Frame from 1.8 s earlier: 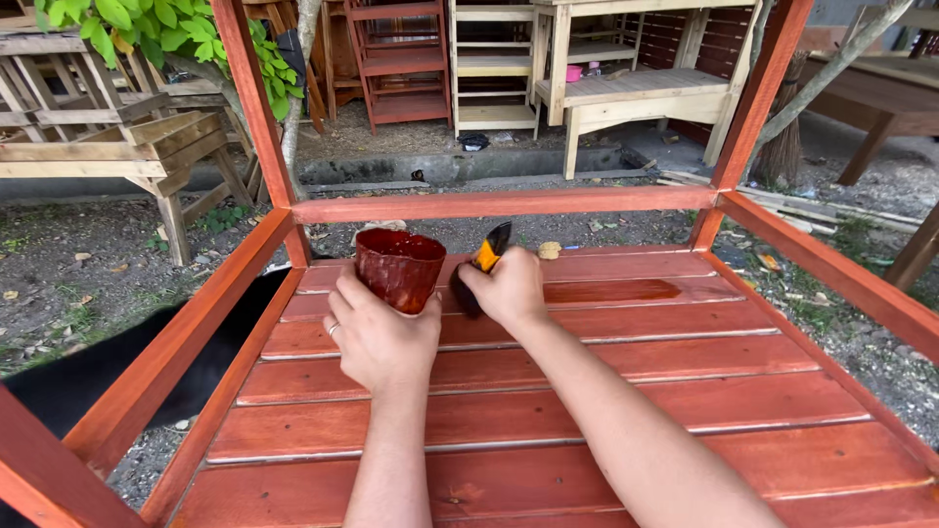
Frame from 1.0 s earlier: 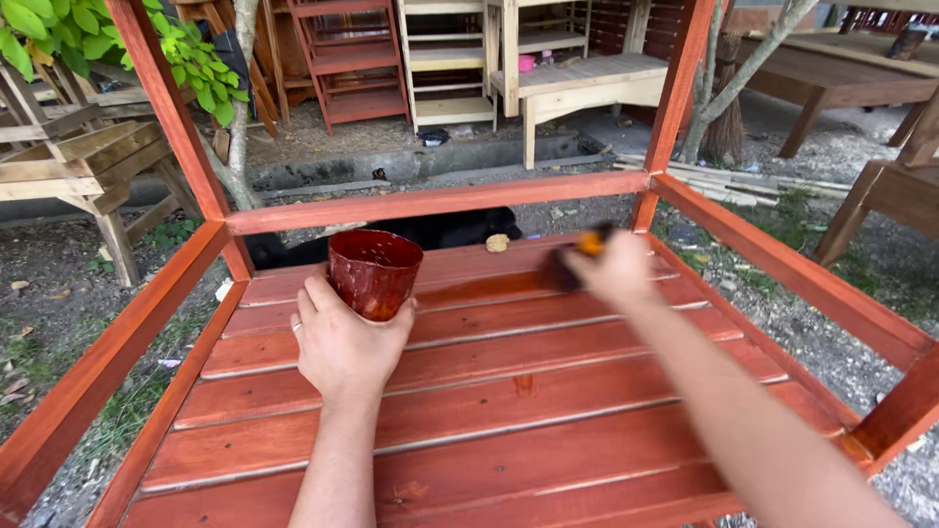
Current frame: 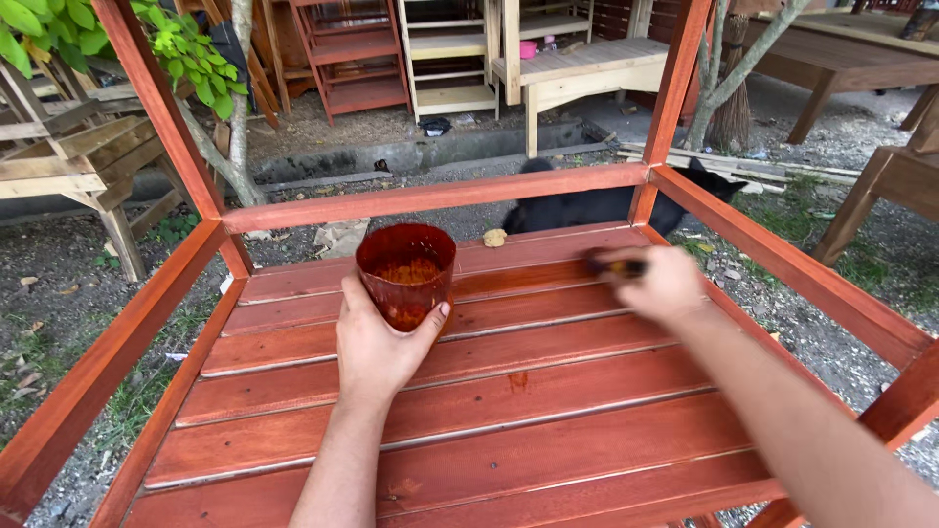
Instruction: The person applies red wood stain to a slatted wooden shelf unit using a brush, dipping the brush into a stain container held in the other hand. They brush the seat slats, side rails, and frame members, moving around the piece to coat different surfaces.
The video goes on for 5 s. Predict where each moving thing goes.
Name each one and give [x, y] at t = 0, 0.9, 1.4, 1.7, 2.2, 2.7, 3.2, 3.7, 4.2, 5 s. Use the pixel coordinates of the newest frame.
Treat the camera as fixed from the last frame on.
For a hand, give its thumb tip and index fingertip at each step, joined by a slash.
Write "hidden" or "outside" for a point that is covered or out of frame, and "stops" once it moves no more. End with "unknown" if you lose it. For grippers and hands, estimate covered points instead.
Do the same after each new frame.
red-stained plastic cup: [405, 274] [325, 280] [266, 314] [311, 307] [335, 289] [241, 315] [223, 328] [239, 323] [223, 326] [204, 339]
paintbrush with orange and black handle: [613, 265] [521, 258] [470, 253] [551, 211] [383, 244] [407, 259] [570, 229] [402, 269] [489, 247] [295, 268]
left hand: [443, 304]/[372, 270] [359, 314]/[276, 276] [306, 352]/[212, 313] [340, 357]/[265, 286] [357, 343]/[292, 271] [288, 337]/[194, 319] [272, 343]/[157, 322] [284, 338]/[177, 316] [273, 337]/[156, 319] [262, 352]/[117, 337]
right hand: [601, 278]/[598, 260] [520, 263]/[531, 262] [459, 245]/[481, 238] [534, 213]/[547, 207] [360, 261]/[363, 247] [399, 246]/[421, 245] [546, 224]/[559, 224] [391, 271]/[406, 264] [474, 249]/[486, 245] [287, 265]/[306, 263]

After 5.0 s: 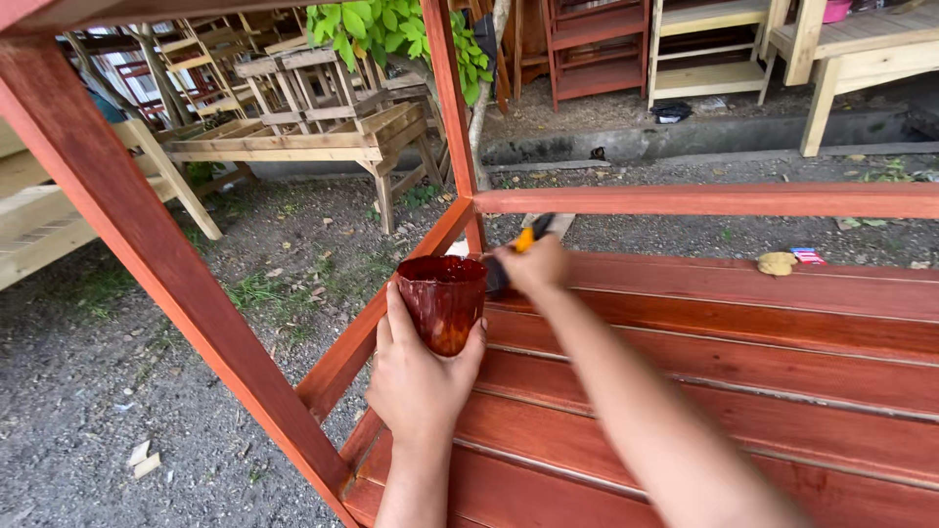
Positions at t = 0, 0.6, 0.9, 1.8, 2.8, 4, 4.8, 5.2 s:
red-stained plastic cup: [442, 304] [438, 307] [436, 309] [456, 298] [479, 318] [457, 321] [483, 324] [461, 323]
paintbrush with orange and black handle: [514, 251] [494, 279] [559, 299] [814, 312] [846, 381] outside outside [648, 370]
left hand: [482, 328]/[385, 286] [476, 329]/[380, 289] [476, 329]/[382, 285] [493, 315]/[401, 271] [523, 349]/[430, 285] [506, 347]/[412, 292] [533, 359]/[437, 288] [519, 355]/[419, 281]
right hand: [508, 248]/[524, 248] [498, 295]/[478, 279] [554, 321]/[534, 308] [798, 335]/[776, 310] [816, 399]/[804, 368] outside [919, 470]/[902, 426] [657, 398]/[649, 371]

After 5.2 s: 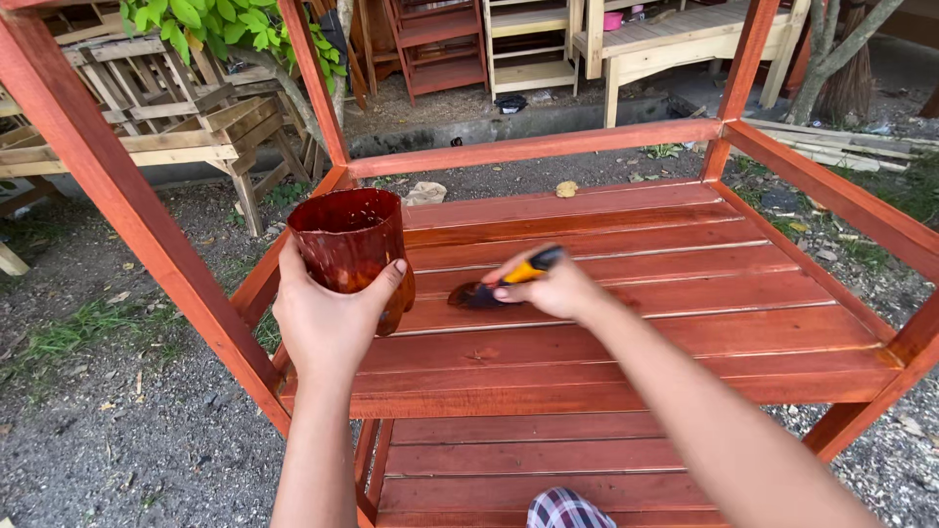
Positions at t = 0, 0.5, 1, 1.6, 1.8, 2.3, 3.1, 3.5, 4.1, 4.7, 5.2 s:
red-stained plastic cup: [352, 249] [373, 252] [306, 238] [459, 254] [481, 236] [493, 200] [437, 218] [419, 217] [455, 223] [455, 221] [439, 222]
paintbrush with orange and black handle: [503, 280] [711, 302] [391, 331] [690, 185] [545, 207] [586, 166] [729, 175] [516, 224] [586, 225] [694, 198] [605, 200]
left hand: [401, 264]/[311, 223] [414, 268]/[328, 226] [363, 263]/[258, 214] [479, 299]/[419, 224] [512, 286]/[453, 219] [511, 249]/[458, 186] [471, 245]/[412, 219] [457, 241]/[384, 210] [489, 248]/[430, 218] [489, 247]/[426, 209] [472, 246]/[401, 209]
right hand: [512, 298]/[504, 282] [696, 317]/[694, 297] [390, 343]/[381, 328] [653, 205]/[649, 178] [535, 241]/[520, 218] [568, 160]/[568, 161] [706, 183]/[726, 175] [525, 233]/[520, 219] [597, 235]/[591, 221] [674, 208]/[668, 196] [601, 213]/[596, 200]

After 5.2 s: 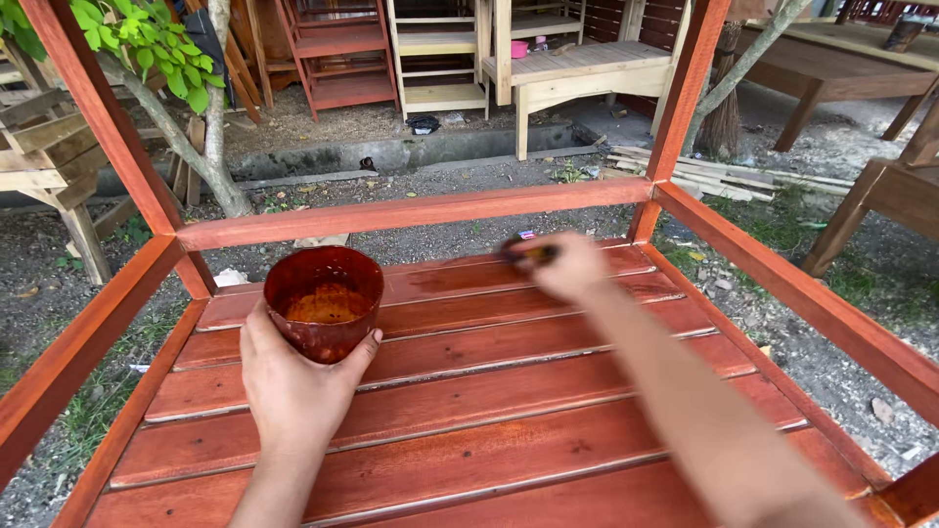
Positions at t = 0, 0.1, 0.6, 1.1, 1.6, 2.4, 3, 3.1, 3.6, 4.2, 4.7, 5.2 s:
red-stained plastic cup: [324, 305] [324, 307] [242, 302] [321, 312] [307, 250] [216, 313] [213, 321] [216, 321] [333, 289] [406, 271] [398, 285] [311, 299]
paintbrush with orange and black handle: [528, 254] [622, 240] [373, 291] [355, 280] [428, 185] [514, 261] [537, 255] [601, 245] [453, 278] [505, 260] [640, 266] [641, 256]
left hand: [372, 334]/[268, 292] [372, 336]/[268, 297] [311, 318]/[187, 303] [346, 359]/[272, 289] [334, 304]/[246, 247] [269, 337]/[142, 311] [265, 347]/[137, 317] [270, 346]/[146, 313] [369, 328]/[290, 292] [433, 312]/[356, 266] [433, 324]/[357, 280] [361, 340]/[273, 299]
right hand: [524, 269]/[519, 254] [596, 253]/[594, 237] [377, 295]/[374, 281] [346, 310]/[332, 291] [424, 179]/[416, 178] [497, 267]/[502, 253] [525, 253]/[535, 245] [589, 244]/[601, 234] [460, 292]/[454, 276] [509, 271]/[502, 255] [629, 280]/[625, 263] [632, 268]/[631, 253]

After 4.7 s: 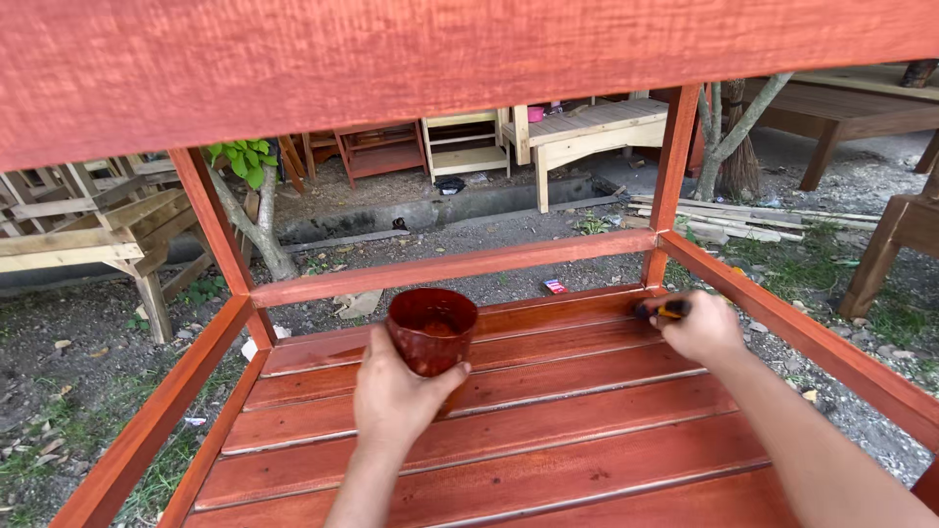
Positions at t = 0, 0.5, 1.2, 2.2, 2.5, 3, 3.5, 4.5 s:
red-stained plastic cup: [431, 333] [356, 346] [243, 396] [250, 396] [252, 390] [271, 398] [239, 394] [241, 401]
paintbrush with orange and black handle: [660, 309] [661, 300] [322, 345] [366, 347] [442, 301] [292, 357] [385, 282] [332, 345]
left hand: [463, 368]/[395, 329] [399, 382]/[324, 347] [288, 424]/[177, 391] [280, 416]/[178, 384] [285, 411]/[182, 379] [291, 425]/[219, 376] [281, 415]/[160, 384] [284, 419]/[165, 398]
right hand: [651, 324]/[646, 307] [653, 312]/[651, 298] [300, 357]/[292, 337] [364, 368]/[340, 361] [441, 322]/[420, 314] [288, 405]/[258, 395] [377, 312]/[356, 289] [340, 362]/[317, 355]

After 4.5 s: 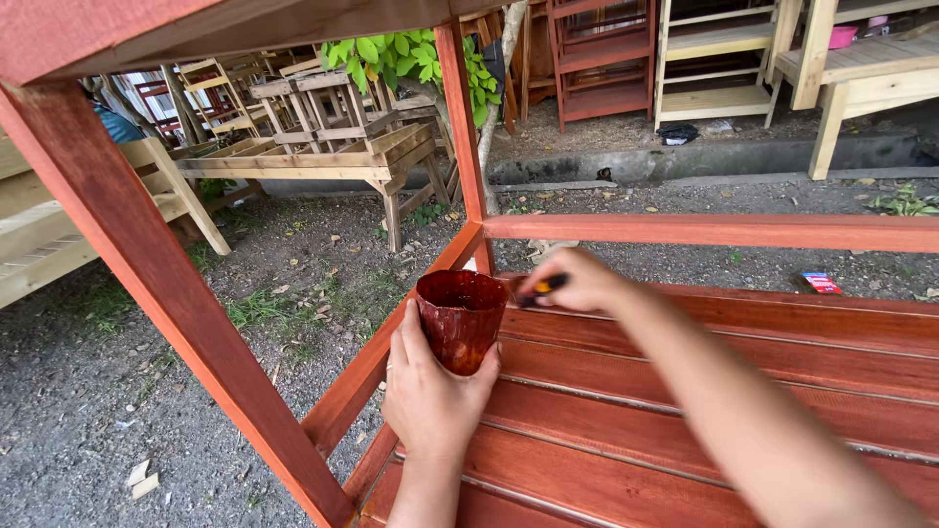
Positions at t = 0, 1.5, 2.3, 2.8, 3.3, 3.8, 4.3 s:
red-stained plastic cup: [461, 321] [525, 336] [461, 319] stops
paintbrush with orange and black handle: [536, 289] [544, 339] [621, 315] [656, 304] [529, 287] [555, 289] [713, 297]
left hand: [492, 350]/[407, 301] [539, 368]/[510, 287] [497, 345]/[410, 303] [501, 348]/[413, 306] [491, 346]/[404, 309] stops
right hand: [540, 307]/[520, 294] [543, 367]/[524, 341] [496, 310]/[493, 292] [648, 322]/[624, 303] [517, 301]/[500, 286] [542, 306]/[524, 288] [702, 316]/[682, 293]

